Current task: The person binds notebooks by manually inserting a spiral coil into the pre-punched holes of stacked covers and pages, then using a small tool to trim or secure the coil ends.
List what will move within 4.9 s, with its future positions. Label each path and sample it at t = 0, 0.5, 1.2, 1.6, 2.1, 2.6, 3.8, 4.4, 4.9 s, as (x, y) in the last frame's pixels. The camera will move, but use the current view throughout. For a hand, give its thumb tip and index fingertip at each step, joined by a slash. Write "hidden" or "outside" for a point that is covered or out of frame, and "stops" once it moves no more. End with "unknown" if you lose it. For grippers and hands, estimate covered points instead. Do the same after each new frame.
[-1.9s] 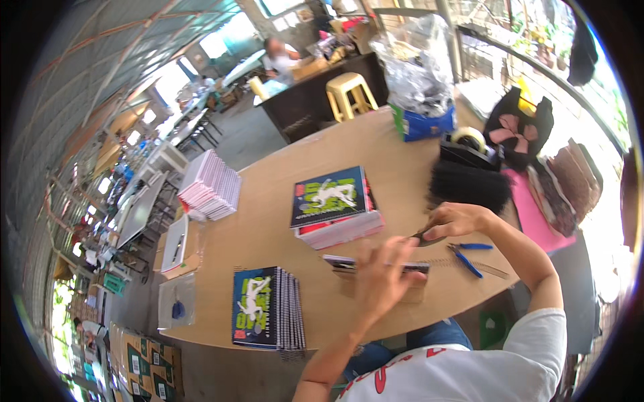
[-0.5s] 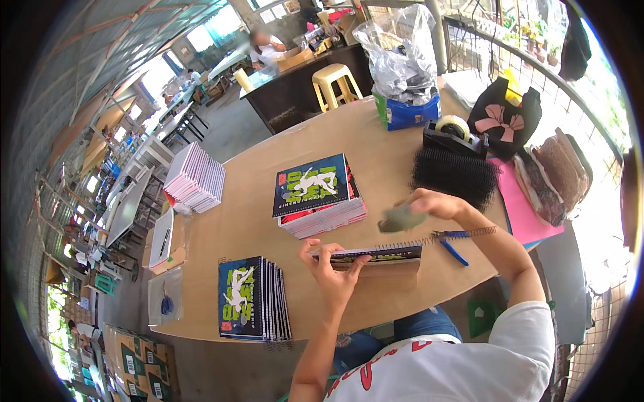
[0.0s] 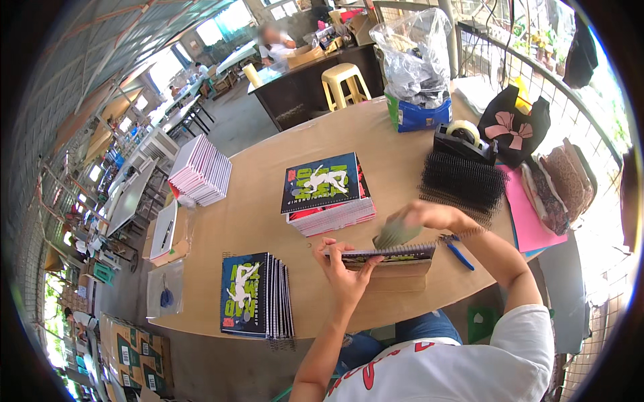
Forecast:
dark green rubber pad: (395, 234) (374, 242) (361, 238) (388, 220) (404, 220) stops
blue-handled pliers: (456, 249) (456, 249) (456, 249) (456, 249) (452, 249) (492, 214) (336, 235) (331, 224) (328, 227)
black spiral coil: (423, 244) (413, 248) (404, 244) (402, 245) (400, 250) (398, 247) (397, 243) (401, 240) (402, 243)
left hand: (384, 259)/(348, 250) (389, 258)/(342, 242) (346, 254)/(323, 236) (351, 253)/(336, 237) (344, 255)/(341, 250) (338, 255)/(339, 250) (353, 250)/(350, 241) (355, 248)/(352, 243) (355, 246)/(354, 249)
right hand: (404, 218)/(391, 225) (385, 233)/(378, 234) (370, 232)/(368, 231) (394, 235)/(390, 217) (449, 255)/(455, 230) (485, 218)/(488, 210) (353, 242)/(351, 218) (353, 227)/(346, 222) (352, 231)/(347, 228)

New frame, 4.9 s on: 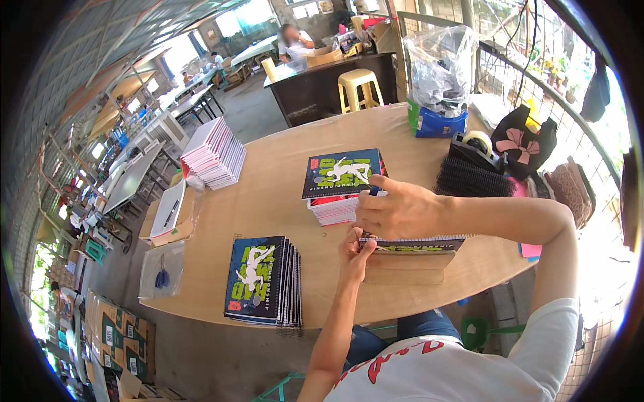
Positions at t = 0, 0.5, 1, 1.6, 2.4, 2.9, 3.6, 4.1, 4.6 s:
blue badminton notebook: (413, 245) (415, 241) (273, 245) (256, 276) stops
blue badminton notebook: (341, 174) (341, 174) (341, 174) (341, 174) (355, 173) (323, 232) (344, 234) (370, 251) (365, 257)
blue-handled pliers: (370, 206) (390, 217) (474, 246) (481, 246) stops
black spiral coil: (419, 239) (416, 231) (226, 212) (227, 242) (230, 275) stops
brown notebook stand: (408, 267) (408, 267) (408, 267) (400, 258) (392, 262) stops
left hand: (375, 238)/(372, 242) (386, 236)/(380, 222) (226, 241)/(219, 223) (254, 247)/(241, 237) (329, 186)/(292, 160) (305, 236)/(288, 221) (334, 245)/(309, 223) (359, 262)/(334, 240) (416, 247)/(415, 230)
right hand: (378, 220)/(374, 216) (404, 222)/(401, 205) (474, 252)/(482, 230) (427, 258)/(421, 231) (402, 167)/(392, 151) (366, 227)/(367, 219) (386, 232)/(386, 218) (431, 253)/(421, 225) (462, 199)/(460, 191)

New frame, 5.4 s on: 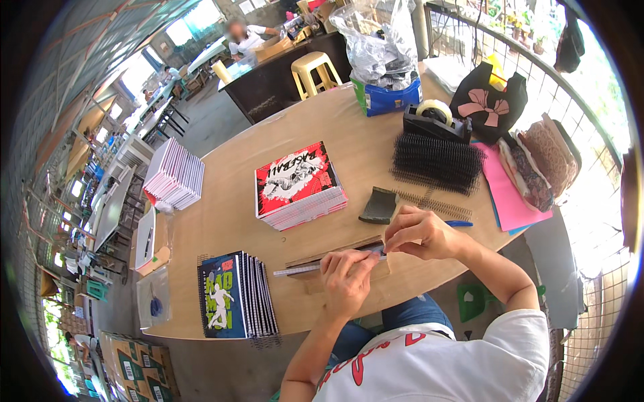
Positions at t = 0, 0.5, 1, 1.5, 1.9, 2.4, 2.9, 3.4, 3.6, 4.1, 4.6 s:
blue badminton notebook: (328, 263) (326, 258) (329, 257) (331, 255) (329, 254) (339, 244) (340, 245) (341, 246) (341, 245) (357, 248) (358, 247)
dark green rubber pad: (378, 205) (378, 205) (378, 205) (378, 205) (371, 208) (389, 219) (387, 206) (384, 226) (381, 221) (381, 229) (369, 215)
black spiral coil: (418, 242) (417, 234) (409, 236) (414, 229) (415, 230) (417, 228) (415, 222) (415, 229) (410, 230) (409, 239) (404, 235)
left hand: (372, 261)/(376, 257) (372, 244)/(372, 239) (374, 246)/(372, 239) (382, 248)/(376, 235) (386, 239)/(378, 233) (371, 241)/(363, 232) (372, 243)/(363, 234) (371, 243)/(358, 235) (360, 242)/(344, 235) (357, 247)/(329, 243) (358, 252)/(328, 247)
right hand: (394, 255)/(387, 249) (394, 243)/(388, 237) (387, 243)/(383, 232) (381, 236)/(377, 215) (380, 226)/(374, 197) (400, 209)/(387, 213) (398, 202)/(386, 212) (393, 219)/(385, 224) (390, 210)/(379, 218) (392, 225)/(388, 223) (378, 228)/(367, 222)

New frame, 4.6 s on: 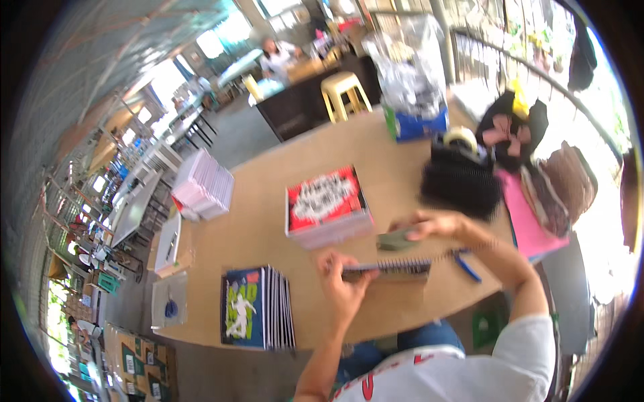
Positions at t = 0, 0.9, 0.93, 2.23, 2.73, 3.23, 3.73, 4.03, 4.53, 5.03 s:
blue badminton notebook: (382, 269) (383, 267) (379, 268) (384, 269) (385, 269) (382, 271) (377, 275) (369, 276) (238, 293) (241, 311)
dark green rubber pad: (396, 239) (392, 235) (384, 246) (358, 254) stops
blue-handled pliers: (465, 264) (465, 264) (465, 264) (465, 264) (463, 257) (450, 233) (306, 245) (318, 265) (428, 211) (439, 259)
black spiral coil: (428, 260) (414, 261) (409, 260) (395, 262) (397, 261) (395, 259) (396, 261) (390, 261) (270, 262) (268, 307)
left hand: (384, 274)/(356, 267) (354, 267)/(335, 257) (350, 267)/(334, 258) (342, 264)/(321, 245) (339, 261)/(333, 258) (343, 261)/(333, 255) (348, 259)/(329, 241) (352, 256)/(331, 237) (229, 200)/(237, 203) (265, 264)/(264, 260)
right hand: (404, 252)/(394, 246) (392, 248)/(383, 247) (391, 254)/(381, 251) (372, 255)/(364, 242) (461, 264)/(474, 237) (448, 239)/(449, 216) (341, 252)/(337, 249) (364, 253)/(363, 245) (430, 215)/(433, 200) (441, 266)/(441, 245)

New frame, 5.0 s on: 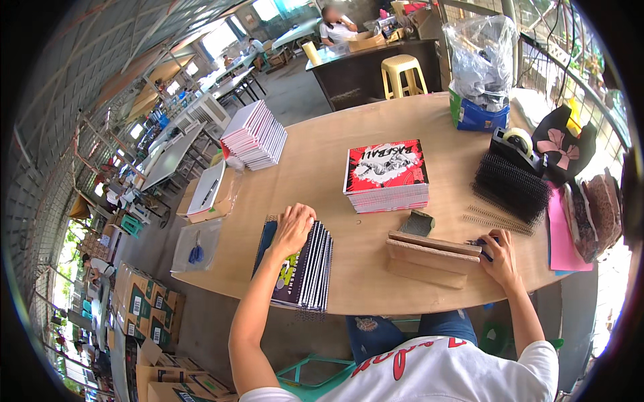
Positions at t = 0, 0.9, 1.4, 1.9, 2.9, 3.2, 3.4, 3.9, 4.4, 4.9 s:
red baseball notebook: (385, 166) (402, 169) (371, 213) (405, 244) (403, 240) (402, 240) (403, 245) (404, 240) (404, 241) (410, 246)
blue-handled pliers: (483, 247) (514, 233) stops
black spiral coil: (496, 224) (496, 224) (496, 224) (504, 222) (497, 232) (501, 228) (496, 236) (495, 240) stops
left hand: (312, 219)/(312, 216) (355, 173)/(345, 160) (348, 213)/(342, 199) (386, 251)/(360, 231) (452, 236)/(451, 233) (452, 239)/(452, 235) (449, 251)/(453, 248) (453, 239)/(451, 232) (450, 240)/(451, 237) (459, 251)/(461, 244)
right hand: (480, 257)/(485, 236) (443, 187)/(455, 153) (405, 218)/(404, 205) (467, 230)/(471, 212) (469, 238)/(464, 230) (469, 237)/(465, 231) (469, 245)/(465, 240) (469, 244)/(468, 235) (460, 245)/(462, 234) (459, 238)/(461, 228)

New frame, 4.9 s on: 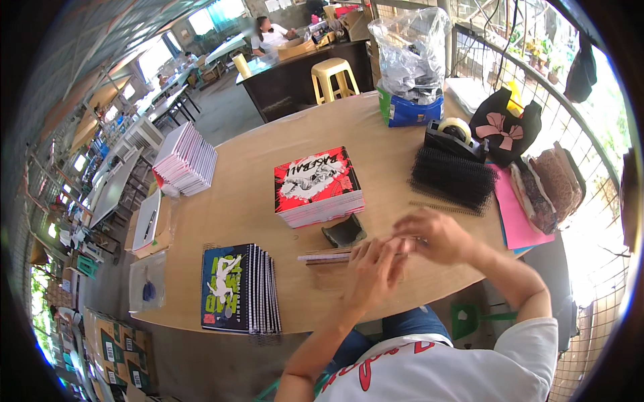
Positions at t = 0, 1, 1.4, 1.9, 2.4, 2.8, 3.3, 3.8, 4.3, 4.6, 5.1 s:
red baseball notebook: (348, 257) (355, 254) (356, 254) (359, 254) (377, 251) (381, 249) (377, 247) (377, 249) (381, 246) stops
dark green rubber pad: (344, 231) (410, 234) (407, 235) (388, 235) (400, 219) (381, 225) (387, 219) (367, 227) (351, 232) (392, 221) (394, 221)
blue-handled pliers: (450, 242) (450, 242) (450, 242) (450, 242) (450, 242) (450, 242) (450, 242) (450, 242) (450, 242) (450, 242) (436, 244)
black spiral coil: (433, 241) (447, 243) (439, 236) (432, 239) (442, 235) (432, 240) (422, 241) (403, 240) (391, 240) (385, 244) (379, 246)
left hand: (402, 254)/(402, 247) (390, 254)/(381, 249) (391, 256)/(372, 231) (365, 254)/(349, 250) (372, 251)/(345, 244) (376, 247)/(350, 239) (354, 243)/(337, 237) (334, 243)/(327, 239) (334, 245)/(316, 226) (340, 246)/(327, 235) (342, 244)/(336, 236)
right hand: (398, 243)/(399, 231) (416, 233)/(402, 232) (402, 233)/(395, 235) (388, 231)/(377, 232) (392, 225)/(381, 227) (383, 230)/(377, 223) (381, 217)/(370, 224) (365, 223)/(358, 224) (355, 231)/(352, 230) (398, 237)/(392, 214) (443, 246)/(442, 225)

